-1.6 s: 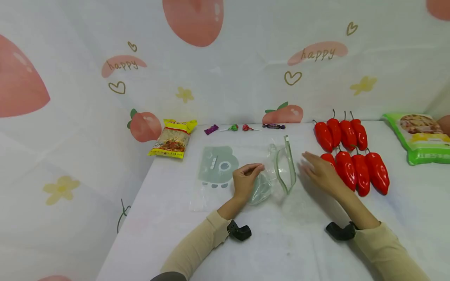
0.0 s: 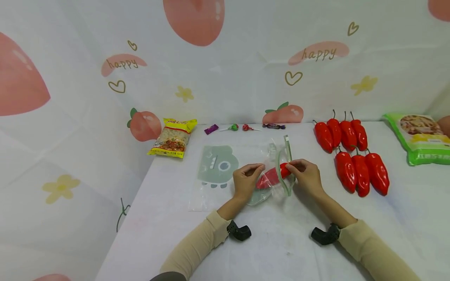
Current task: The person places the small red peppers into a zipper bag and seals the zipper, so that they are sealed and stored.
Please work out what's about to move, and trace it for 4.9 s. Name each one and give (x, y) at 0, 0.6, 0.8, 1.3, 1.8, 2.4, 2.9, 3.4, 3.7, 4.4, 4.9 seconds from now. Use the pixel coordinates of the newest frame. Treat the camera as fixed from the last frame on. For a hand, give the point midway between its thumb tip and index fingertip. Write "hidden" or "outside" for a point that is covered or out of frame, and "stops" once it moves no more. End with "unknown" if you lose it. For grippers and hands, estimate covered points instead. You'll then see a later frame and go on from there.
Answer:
red pepper: (345, 171) (345, 171) (345, 171) (341, 169) (330, 160) (284, 159) (270, 166) stops
red pepper: (361, 174) (361, 174) (361, 174) (361, 174) (361, 174) (361, 174) (361, 174) (361, 174) (357, 175) (310, 150) (281, 156)
right hand: (288, 164) (347, 149) (350, 153) (341, 156) (338, 143) (303, 148) (291, 159) (361, 151) (358, 155) (329, 141) (302, 147)

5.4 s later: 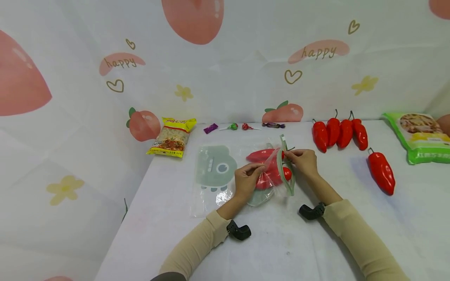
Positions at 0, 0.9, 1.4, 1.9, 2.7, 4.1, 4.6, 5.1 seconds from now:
red pepper: (382, 173) (382, 173) (370, 168) (356, 162) (308, 156) (230, 163) stops

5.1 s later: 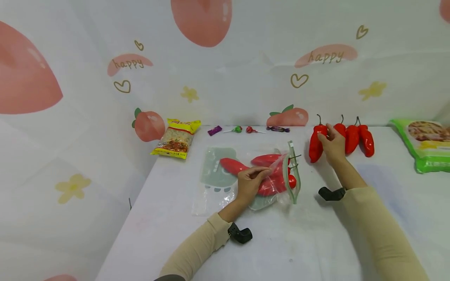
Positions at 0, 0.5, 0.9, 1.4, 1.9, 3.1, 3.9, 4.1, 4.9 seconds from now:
red pepper: (317, 144) (304, 159) (290, 163) (273, 166) (252, 164) stops
red pepper: (340, 130) (340, 130) (340, 130) (340, 130) (337, 137) (307, 149) (315, 147) (317, 150) (281, 159)
right hand: (324, 127) (319, 150) (309, 156) (303, 160) (342, 123) (325, 145) (328, 140) (333, 142) (301, 153)

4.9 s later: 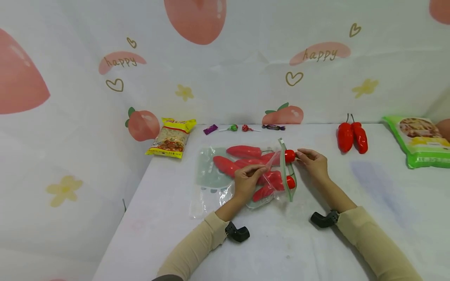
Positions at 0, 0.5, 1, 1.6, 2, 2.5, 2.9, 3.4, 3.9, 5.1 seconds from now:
red pepper: (277, 158) (267, 157) stops
red pepper: (345, 137) (345, 137) (338, 136) (337, 136) (316, 151) (300, 163) (287, 169) (275, 173) stops
red pepper: (360, 137) (360, 137) (360, 137) (360, 137) (360, 137) (360, 137) (360, 137) (360, 137) (360, 137) (340, 136)
right hand: (296, 151) (329, 128) (344, 126) (342, 125) (324, 136) (314, 150) (306, 159) (292, 166) (314, 150) unknown

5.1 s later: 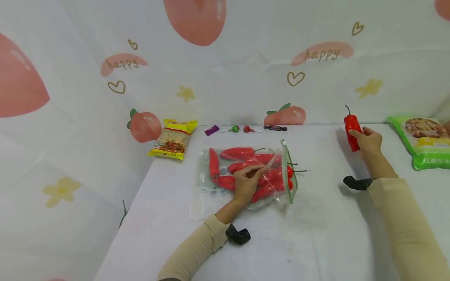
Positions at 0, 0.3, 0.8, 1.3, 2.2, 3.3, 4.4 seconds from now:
clear zipper bag with green print: (243, 179) (243, 178) (242, 179) (243, 178) (243, 178) (249, 170) (295, 137)
red pepper: (343, 137) (338, 137) (305, 148) (295, 152) (266, 156) (263, 149) hidden
left hand: (265, 168) (265, 168) (264, 168) (265, 167) (266, 168) (268, 160) (238, 92)

